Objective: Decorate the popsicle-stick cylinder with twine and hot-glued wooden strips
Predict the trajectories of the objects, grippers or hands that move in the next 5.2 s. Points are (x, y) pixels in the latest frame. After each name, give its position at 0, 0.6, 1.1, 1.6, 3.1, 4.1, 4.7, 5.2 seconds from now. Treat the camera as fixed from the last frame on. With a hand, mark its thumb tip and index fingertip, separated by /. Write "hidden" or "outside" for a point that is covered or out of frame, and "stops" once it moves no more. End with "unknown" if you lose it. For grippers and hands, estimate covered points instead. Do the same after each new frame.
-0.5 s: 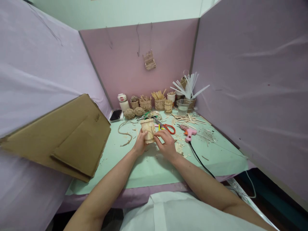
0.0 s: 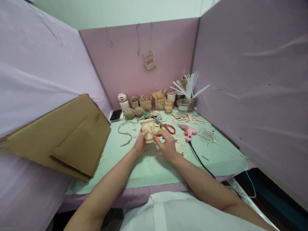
popsicle-stick cylinder: (148, 130) (149, 130) (149, 131) (149, 130) (144, 127) stops
short piece of jute twine: (153, 132) (153, 133) (153, 133) (149, 139) (144, 141) (154, 138) (153, 133) (154, 133)
right hand: (156, 136)/(155, 138) (154, 137)/(153, 138) (155, 137)/(153, 138) (153, 140)/(151, 139) (140, 159)/(142, 161) (155, 130)/(157, 129) (154, 126)/(153, 129) (154, 130)/(151, 129)

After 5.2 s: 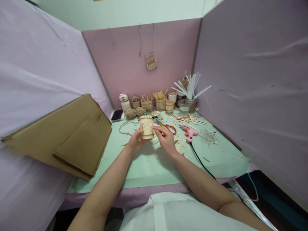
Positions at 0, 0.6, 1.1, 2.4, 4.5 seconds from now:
left hand: (145, 130)/(149, 125) (151, 132)/(149, 126) (150, 132)/(150, 126) (151, 130)/(148, 128) (156, 135)/(149, 128)
right hand: (155, 130)/(152, 129) (155, 133)/(156, 138) (155, 132)/(156, 137) (155, 134)/(156, 136) (188, 135)/(191, 139)

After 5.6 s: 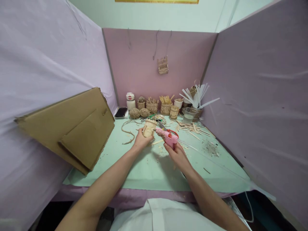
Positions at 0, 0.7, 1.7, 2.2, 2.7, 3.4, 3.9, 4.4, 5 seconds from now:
pink hot glue gun: (169, 137) (166, 138) (166, 138) (166, 139) (166, 140) (176, 136) (195, 139) (196, 142) (196, 142)
right hand: (165, 143)/(163, 138) (162, 144)/(161, 137) (162, 144)/(160, 135) (162, 145)/(159, 141) (162, 145)/(160, 145) (171, 139)/(169, 136) (190, 135)/(189, 136) (169, 135)/(168, 136) (156, 135)/(156, 136)

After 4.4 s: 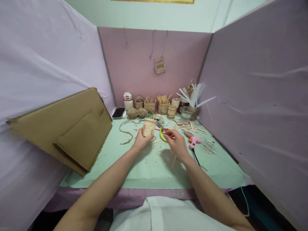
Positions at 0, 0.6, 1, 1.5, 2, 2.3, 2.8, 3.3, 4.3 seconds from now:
right hand: (167, 134)/(167, 135) (155, 134)/(154, 136) (155, 134)/(154, 136) (155, 134)/(154, 136) (155, 134)/(156, 136) (155, 133)/(157, 135) (155, 133)/(158, 134) (155, 135)/(158, 133) (153, 140)/(158, 136)

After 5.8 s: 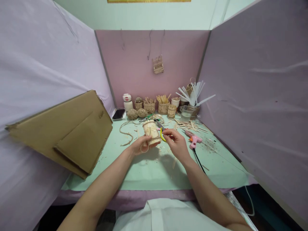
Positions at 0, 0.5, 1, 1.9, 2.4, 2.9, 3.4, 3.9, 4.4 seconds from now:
popsicle-stick cylinder: (152, 133) (155, 136) (155, 137) (156, 136) (157, 136) (158, 135) (158, 136) (157, 135) (155, 133)
short piece of jute twine: (147, 146) (149, 148) (153, 139) (154, 142) (154, 144) (155, 143) (155, 143) (154, 143) (149, 141)
left hand: (153, 136)/(158, 133) (156, 139)/(160, 136) (156, 142)/(160, 137) (159, 140)/(159, 133) (157, 136)/(160, 134) (158, 142)/(161, 134) (158, 141)/(160, 134) (158, 141)/(160, 135) (154, 138)/(158, 134)
right hand: (164, 135)/(162, 135) (161, 138)/(160, 140) (161, 137)/(161, 139) (159, 138)/(155, 139) (161, 138)/(160, 139) (162, 137)/(161, 138) (162, 138)/(161, 138) (162, 138)/(160, 139) (171, 131)/(170, 131)

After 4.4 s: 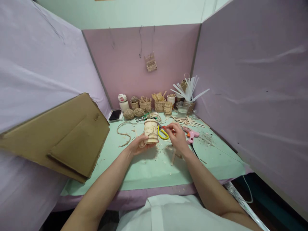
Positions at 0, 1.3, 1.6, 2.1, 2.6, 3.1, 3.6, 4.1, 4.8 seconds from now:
popsicle-stick cylinder: (151, 132) (142, 127) (146, 129) stops
red and yellow scissors: (163, 131) hidden (166, 127) (155, 133) (157, 132) (164, 128) (166, 129) (168, 132) (168, 132)
short piece of jute twine: (145, 140) (142, 135) (144, 139) (145, 141) (145, 141) (147, 134) stops
left hand: (150, 137)/(155, 133) (145, 132)/(145, 127) (148, 135)/(149, 129) (151, 136)/(151, 131) (150, 136)/(152, 130) (147, 135)/(150, 131) stops

